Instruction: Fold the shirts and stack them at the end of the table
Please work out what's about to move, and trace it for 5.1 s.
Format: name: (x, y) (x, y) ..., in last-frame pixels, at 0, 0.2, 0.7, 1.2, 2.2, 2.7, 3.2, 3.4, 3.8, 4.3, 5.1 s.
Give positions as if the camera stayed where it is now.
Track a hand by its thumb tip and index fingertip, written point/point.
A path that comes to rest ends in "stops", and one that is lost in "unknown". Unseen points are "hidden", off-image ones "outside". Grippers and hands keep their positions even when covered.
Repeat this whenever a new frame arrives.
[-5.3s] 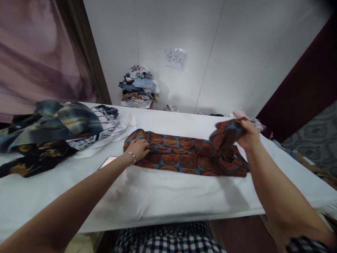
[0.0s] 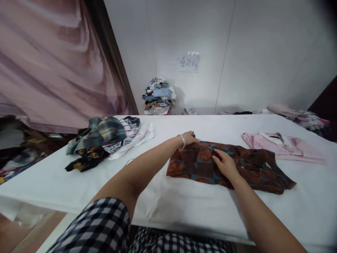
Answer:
brown and blue patterned shirt: (224, 165) (222, 163) (213, 161) (192, 162) (191, 164) (190, 163) (193, 163) (194, 162) (194, 162) (211, 164) (210, 163)
left hand: (201, 140)/(195, 133) (187, 137)/(182, 133) (176, 147)/(174, 143) (161, 154)/(157, 152) (161, 154)/(159, 152) unknown
right hand: (214, 156)/(213, 149) (216, 154)/(215, 148) (217, 154)/(215, 149) (222, 153)/(219, 149) (247, 149)/(246, 145) (230, 146)/(229, 146) (175, 155)/(175, 146) (171, 163)/(173, 154) (182, 154)/(182, 150) (212, 153)/(211, 150) (213, 160)/(215, 149)

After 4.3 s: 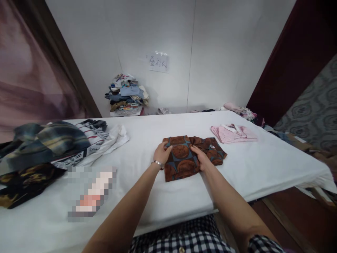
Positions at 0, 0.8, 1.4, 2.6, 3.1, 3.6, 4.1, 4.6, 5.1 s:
brown and blue patterned shirt: (191, 157) (190, 156) (190, 156) (169, 164) (171, 165) stops
left hand: (173, 145)/(170, 142) (171, 152)/(166, 146) (183, 141)/(181, 133) (150, 182)/(152, 165) (154, 160)/(151, 160) (151, 162)/(149, 165) (168, 164)/(162, 155) (167, 177)/(167, 166) (146, 161)/(145, 168)
right hand: (191, 147)/(190, 144) (192, 152)/(192, 143) (205, 165)/(204, 166) (195, 173)/(189, 172) (192, 159)/(193, 153) (190, 159)/(188, 153) (175, 165)/(177, 154) (183, 158)/(181, 154) (193, 165)/(191, 159)

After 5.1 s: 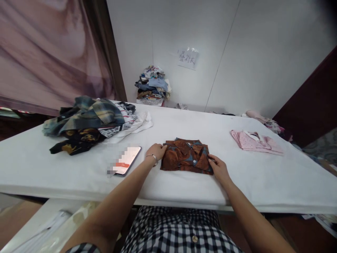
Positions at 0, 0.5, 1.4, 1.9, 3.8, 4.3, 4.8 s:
brown and blue patterned shirt: (186, 156) (185, 155) (186, 155) (186, 155) (257, 125) (255, 136) (258, 139)
right hand: (209, 160)/(207, 155) (208, 161)/(206, 157) (208, 161)/(205, 157) (209, 161)/(206, 157) (263, 129)/(264, 126) (266, 140)/(264, 140) unknown

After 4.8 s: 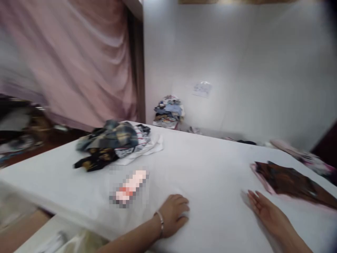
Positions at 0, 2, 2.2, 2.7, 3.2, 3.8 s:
blue and yellow plaid shirt: (108, 136) (196, 160) (192, 165) (195, 168) (203, 187) (205, 190)
left hand: (185, 219)/(190, 213) (213, 189)/(217, 184) (200, 172)/(201, 168) (193, 175)/(192, 173) (189, 226)/(196, 230) (175, 204)/(167, 211)

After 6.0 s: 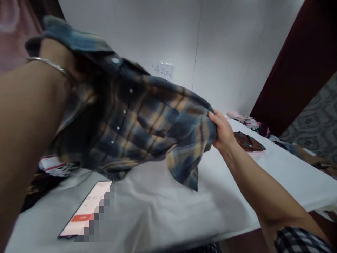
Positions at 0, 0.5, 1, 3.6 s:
blue and yellow plaid shirt: (134, 119) (169, 162) (162, 160) (169, 169)
right hand: (208, 114)/(208, 115) (221, 162)/(223, 155) (216, 193)/(215, 171) (238, 159)/(237, 162)

